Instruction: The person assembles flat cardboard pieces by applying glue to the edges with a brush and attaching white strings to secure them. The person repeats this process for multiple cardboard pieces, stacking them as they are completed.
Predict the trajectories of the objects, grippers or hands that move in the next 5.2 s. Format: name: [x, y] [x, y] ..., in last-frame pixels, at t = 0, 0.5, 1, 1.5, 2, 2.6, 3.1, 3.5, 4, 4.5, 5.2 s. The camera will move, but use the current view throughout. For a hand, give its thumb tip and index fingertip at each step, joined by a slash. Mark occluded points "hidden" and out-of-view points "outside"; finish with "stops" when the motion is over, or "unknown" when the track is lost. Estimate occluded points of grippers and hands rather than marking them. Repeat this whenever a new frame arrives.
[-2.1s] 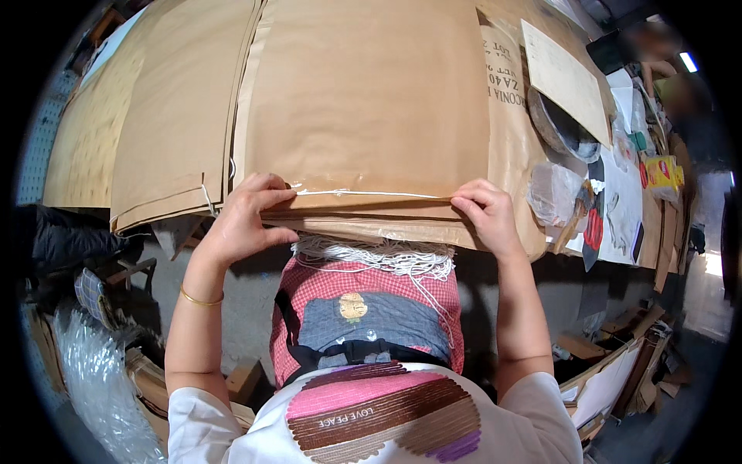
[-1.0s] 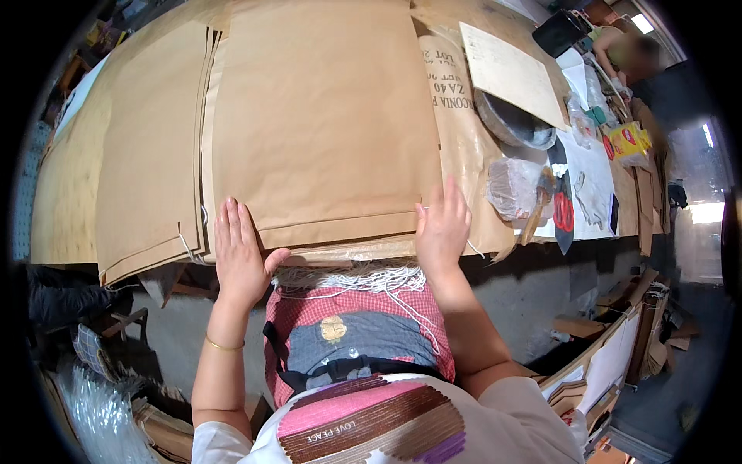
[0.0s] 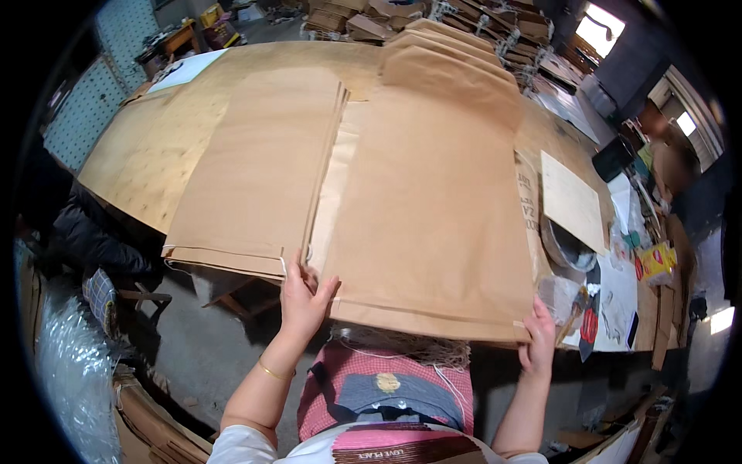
brown paper bag: [429, 197] [274, 156] [268, 178] stops
wooden-handled glue brush: [573, 313] [573, 313] [573, 313] [586, 327] [417, 293] [486, 292] [431, 300] [494, 291] [569, 313] stops
white string: [395, 297] [323, 264] [288, 263] [288, 263] [288, 263] hidden hidden hidden hidden hidden hidden
white string: hidden hidden hidden hidden hidden hidden hidden hidden [392, 365] [437, 325] [430, 297]
left hand: [342, 283]/[322, 263] [171, 230]/[173, 237] [302, 306]/[296, 292] [367, 355]/[370, 351] [345, 329]/[343, 322] [342, 321]/[343, 319] [336, 322]/[336, 318] [336, 321]/[336, 319] [377, 368]/[372, 370] [321, 300]/[332, 295] [345, 284]/[347, 282]
right hand: [520, 309]/[520, 291] [338, 253]/[344, 228] [420, 354]/[414, 341] [583, 328]/[587, 323] [401, 285]/[402, 287] [485, 283]/[491, 294] [421, 294]/[425, 292] [487, 292]/[489, 287] [545, 332]/[547, 314] [526, 337]/[518, 330] [488, 319]/[502, 315]

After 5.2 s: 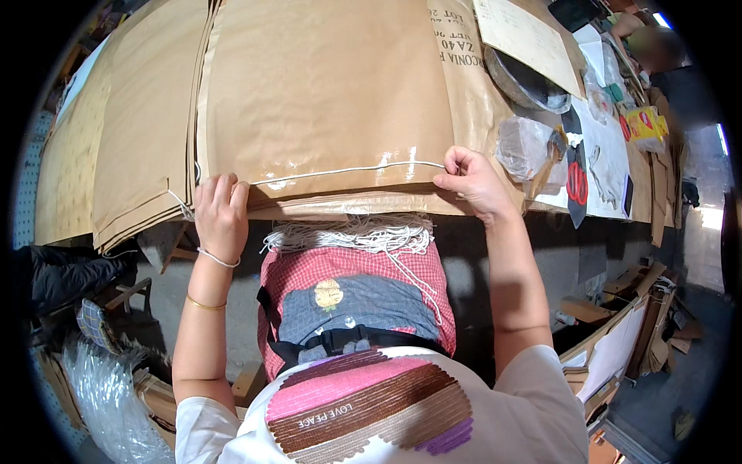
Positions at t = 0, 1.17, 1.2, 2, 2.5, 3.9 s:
brown paper bag: [327, 87] [320, 90] [321, 87] [298, 63] [137, 118] [147, 111]
wooden-handled glue brush: [546, 168] [546, 168] [546, 168] [546, 168] [546, 168] [567, 90]
white string: [342, 171] [441, 156] [441, 156] [426, 178] [185, 178] [171, 200]
left hand: [241, 191]/[241, 188] [318, 209]/[290, 156] [321, 214]/[289, 155] [217, 209]/[217, 210] [89, 226]/[91, 236] [303, 251]/[302, 242]
right hand: [433, 181]/[452, 174] [330, 199]/[343, 143] [324, 207]/[342, 145] [446, 175]/[443, 156] [195, 179]/[205, 158] [571, 79]/[570, 95]

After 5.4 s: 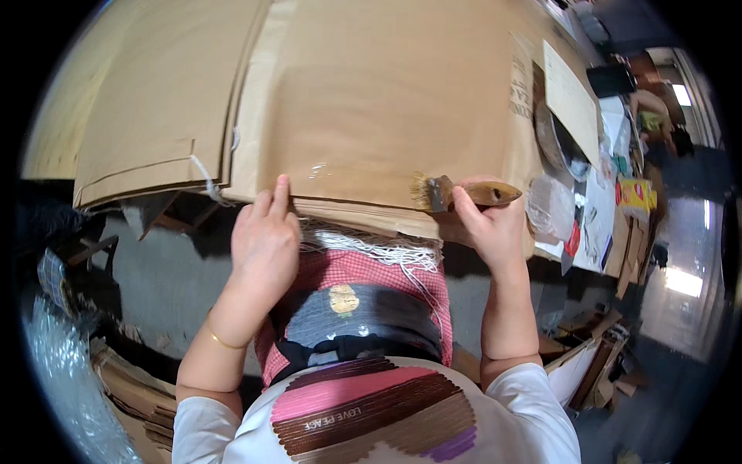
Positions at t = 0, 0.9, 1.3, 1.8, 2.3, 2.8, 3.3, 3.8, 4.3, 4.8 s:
brown paper bag: [388, 99] [388, 99] [388, 99] [388, 99] [388, 99] [396, 94] [391, 80] [398, 84] [403, 79] [395, 56]
wooden-handled glue brush: [464, 194] [564, 233] stops
white string: hidden [380, 283] [393, 332] [397, 177] [400, 181] [399, 183] [457, 212] [505, 239] [492, 244] [476, 250]
left hand: [286, 232]/[280, 225] [367, 319]/[356, 320] [312, 343]/[326, 330] [282, 165]/[282, 162] [279, 168]/[280, 154] [283, 189]/[302, 170] [287, 184]/[285, 163] [310, 168]/[302, 140] [303, 196]/[266, 139] [260, 195]/[249, 214]
right hand: [457, 190]/[461, 189] [517, 255]/[526, 234] [464, 336]/[454, 331] [478, 196]/[479, 196] [475, 204]/[484, 200] [459, 203]/[479, 204] [463, 189]/[463, 190] [460, 182]/[472, 161] [458, 198]/[495, 183] [484, 217]/[483, 206]

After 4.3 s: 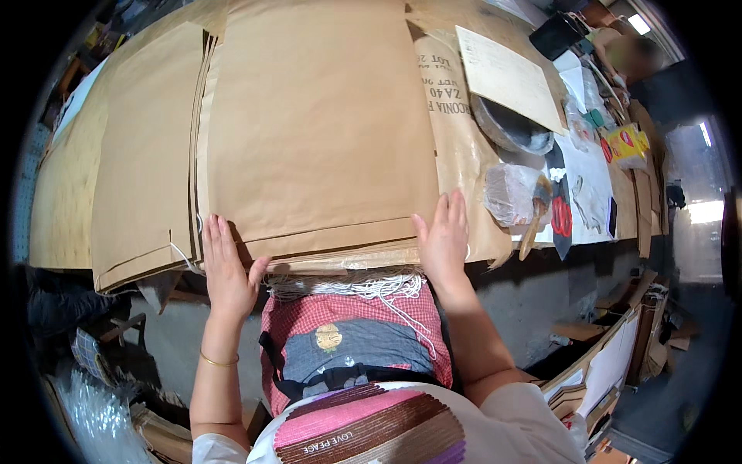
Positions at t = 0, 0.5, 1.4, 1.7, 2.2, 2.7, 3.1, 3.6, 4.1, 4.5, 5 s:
brown paper bag: [319, 130] [306, 112] [147, 158] stops
wooden-handled glue brush: [534, 218] [534, 218] [534, 218] [544, 211] [543, 132] [543, 121] [377, 246] [274, 257] [420, 214] [555, 215] [534, 219]
white string: [446, 256] [425, 267] [173, 252] [173, 252] [173, 252] [173, 252] [173, 252] [173, 252] hidden hidden hidden
left hand: [265, 256]/[223, 217] [230, 263]/[226, 279] [174, 255]/[159, 241] [250, 293]/[247, 279] [309, 291]/[307, 285] [325, 315]/[321, 313] [267, 312]/[264, 299] [263, 291]/[257, 288] [256, 292]/[252, 285] [250, 283]/[247, 287] [257, 343]/[263, 336]
right hand: [413, 219]/[446, 192] [445, 229]/[443, 218] [301, 329]/[287, 314] [535, 225]/[536, 209] [536, 127]/[534, 132] [537, 113]/[545, 126] [382, 255]/[380, 230] [278, 260]/[276, 247] [415, 210]/[424, 212] [548, 208]/[551, 191] [404, 331]/[400, 329]

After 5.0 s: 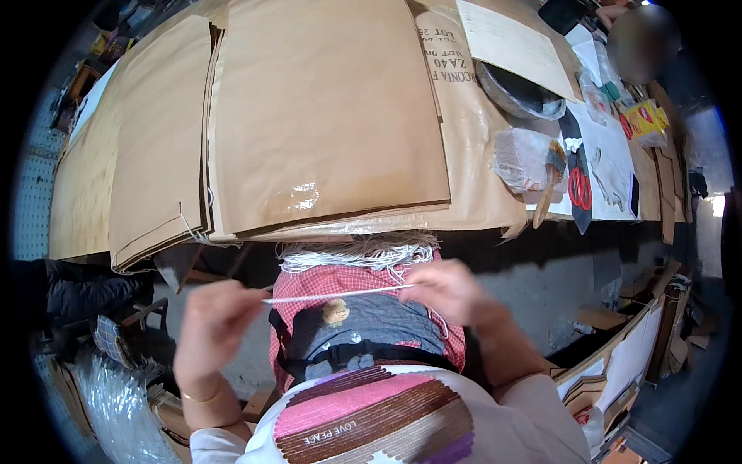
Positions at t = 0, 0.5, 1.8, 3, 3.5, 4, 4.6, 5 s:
brown paper bag: [327, 116] [327, 116] [311, 104] [319, 102] [319, 102] [317, 98] [323, 101] [324, 103]
white string: [339, 295] [340, 192] hidden [455, 198] [455, 198] [440, 179] [432, 176] [430, 176]
left hand: [254, 307]/[258, 298] [245, 215]/[241, 214] [256, 208]/[251, 209] [321, 247]/[284, 191] [275, 228]/[232, 195] [273, 218]/[234, 191] unknown
right hand: [406, 298]/[403, 297] [436, 183]/[439, 181] [415, 173]/[427, 171] [312, 239]/[324, 182] [432, 183]/[446, 162] [438, 181]/[452, 171] [433, 184]/[444, 173] [436, 181]/[450, 170]

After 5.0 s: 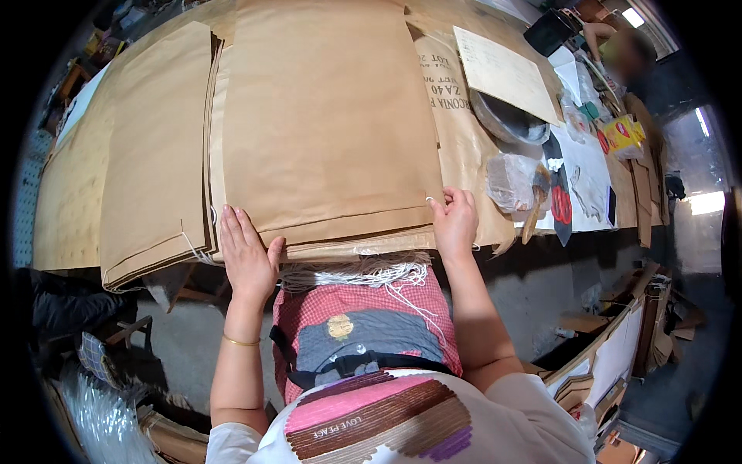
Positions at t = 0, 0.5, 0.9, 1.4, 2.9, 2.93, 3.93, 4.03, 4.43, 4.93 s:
brown paper bag: [330, 125] [316, 116] [190, 136] [157, 170] stops
wooden-handled glue brush: [536, 204] [536, 204] [536, 204] [536, 204] [549, 117] [550, 112] [276, 230] [307, 212] [418, 191] [540, 199]
white string: [430, 200] [366, 207] [296, 217] [205, 249] [197, 238] stops
left hand: [278, 236]/[237, 207] [247, 242]/[212, 227] [138, 273]/[145, 281] [176, 230]/[151, 218] [314, 295]/[318, 282] [313, 298]/[317, 285] [276, 277]/[272, 271] [276, 276]/[272, 270] [268, 279]/[266, 271] [286, 295]/[282, 296]
right hand: [433, 204]/[445, 193] [467, 213]/[474, 186] [320, 203]/[317, 180] [227, 275]/[226, 235] [539, 112]/[547, 124] [542, 107]/[551, 120] [296, 232]/[292, 220] [318, 218]/[318, 209] [422, 190]/[426, 191] [530, 219]/[528, 200]

